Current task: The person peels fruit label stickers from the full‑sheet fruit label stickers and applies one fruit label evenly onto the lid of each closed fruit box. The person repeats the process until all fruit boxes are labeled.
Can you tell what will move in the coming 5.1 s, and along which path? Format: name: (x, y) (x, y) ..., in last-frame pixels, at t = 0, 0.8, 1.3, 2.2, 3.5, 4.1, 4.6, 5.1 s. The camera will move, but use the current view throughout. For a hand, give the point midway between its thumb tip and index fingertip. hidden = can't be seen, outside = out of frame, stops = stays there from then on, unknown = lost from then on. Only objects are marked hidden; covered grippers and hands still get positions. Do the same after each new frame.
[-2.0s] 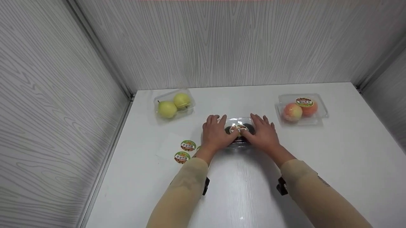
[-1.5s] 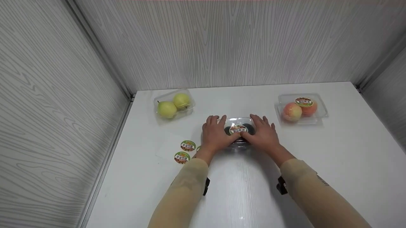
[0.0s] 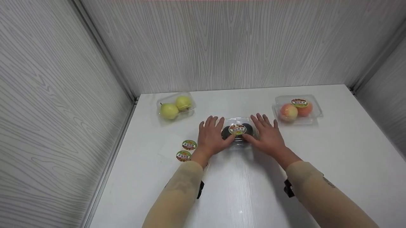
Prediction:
clear plastic box of dark avocados: (237, 132) (237, 133) (237, 132) (239, 122) (246, 110) stops
left hand: (226, 123) (226, 131) (226, 132) (229, 122) (236, 110) (237, 108) (232, 105) (202, 102)

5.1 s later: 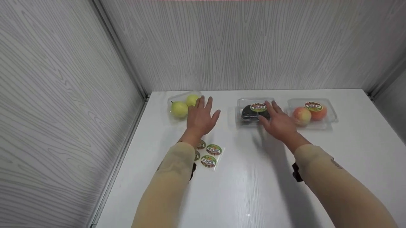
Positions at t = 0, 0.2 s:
left hand: (213, 101) (200, 99)

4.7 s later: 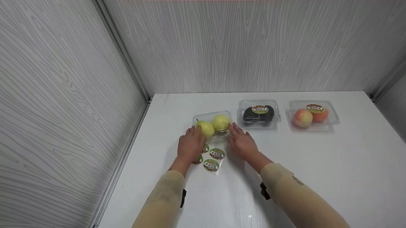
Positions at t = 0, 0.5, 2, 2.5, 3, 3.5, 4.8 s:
clear plastic box of yellow-green pears: (213, 125) (216, 129) (234, 140) (243, 141) (248, 141) (253, 140) (259, 140)
white sheet of oval fruit labels: (204, 154) (204, 154) (223, 168) (230, 169) (234, 168) (239, 168) (244, 167)
left hand: (199, 127) (203, 132) (218, 142) (228, 142) (233, 142) (238, 142) (244, 141)
right hand: (226, 127) (230, 132) (246, 146) (257, 147) (262, 147) (266, 147) (273, 147)

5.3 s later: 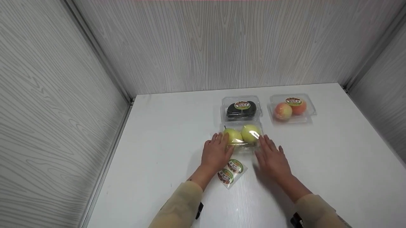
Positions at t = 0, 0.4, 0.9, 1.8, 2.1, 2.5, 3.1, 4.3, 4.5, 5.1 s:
white sheet of oval fruit labels: (226, 165) (226, 165) (226, 165) (217, 160) (216, 160) (215, 160) (215, 161) (208, 162) (202, 157) (198, 128)
oval green fruit label sticker: hidden (221, 154) (221, 154) (221, 154) (221, 154) (221, 154) (219, 153) (213, 152) (207, 146) (206, 119)
left hand: (227, 136) (208, 133) (199, 144) (201, 150) (201, 151) (200, 150) (199, 148) (194, 147) (188, 139) (191, 110)
right hand: (256, 140) (254, 145) (239, 164) (233, 169) unknown

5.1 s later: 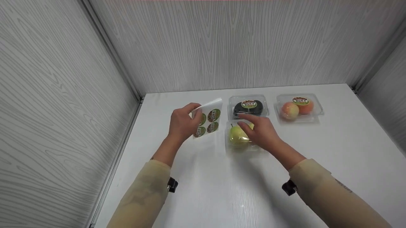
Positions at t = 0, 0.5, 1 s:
white sheet of oval fruit labels: (207, 118) (220, 117) (219, 122)
oval green fruit label sticker: (214, 115) (227, 116) (227, 119)
left hand: (199, 106) (212, 103) (213, 107)

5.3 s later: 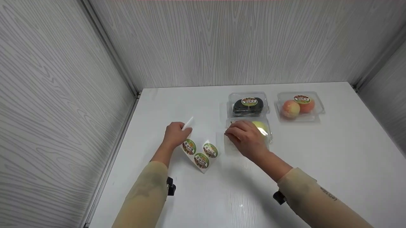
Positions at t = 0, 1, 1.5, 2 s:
oval green fruit label sticker: (226, 134) (245, 127) (251, 125) (252, 117)
left hand: (188, 127) (183, 122) (190, 115) (224, 111)
right hand: (224, 130) (243, 123) (249, 121) (258, 115)

